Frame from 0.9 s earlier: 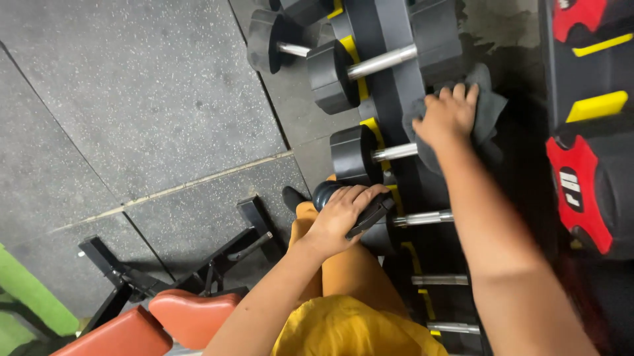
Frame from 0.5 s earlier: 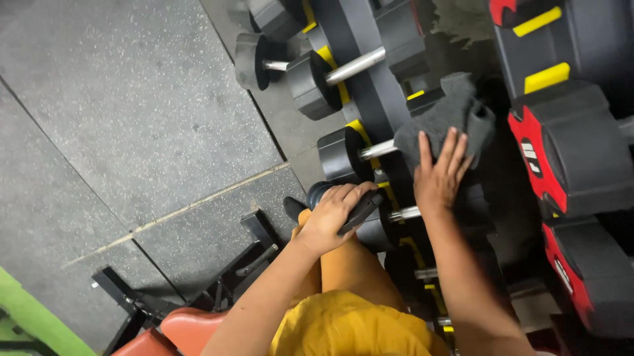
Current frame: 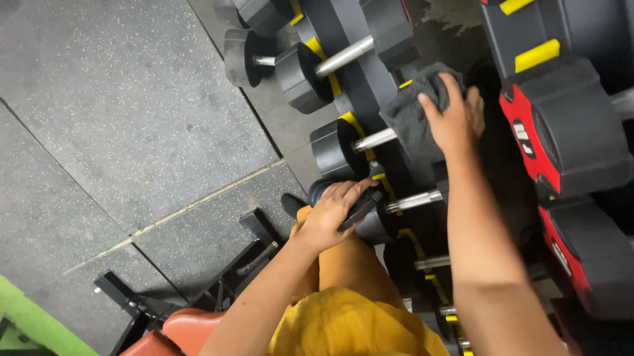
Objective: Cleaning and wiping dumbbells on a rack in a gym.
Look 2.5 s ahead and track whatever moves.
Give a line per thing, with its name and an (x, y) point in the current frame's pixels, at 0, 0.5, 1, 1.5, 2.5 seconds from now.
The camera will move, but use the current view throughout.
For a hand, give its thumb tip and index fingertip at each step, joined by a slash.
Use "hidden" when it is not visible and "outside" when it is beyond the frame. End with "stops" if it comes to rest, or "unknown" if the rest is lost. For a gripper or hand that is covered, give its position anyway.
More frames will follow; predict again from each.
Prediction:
dark grey cleaning cloth: (424, 111) (467, 97) (501, 156) (465, 123) (449, 122)
black spray bottle: (345, 202) (341, 205) (335, 211) (343, 212) (353, 219)
left hand: (359, 220)/(373, 183) (361, 219)/(375, 188) (361, 221)/(370, 195) (368, 223)/(377, 194) (376, 225)/(380, 194)
right hand: (418, 104)/(444, 76) (455, 121)/(463, 111) (529, 170)/(528, 162) (476, 111)/(500, 108) (429, 106)/(449, 88)

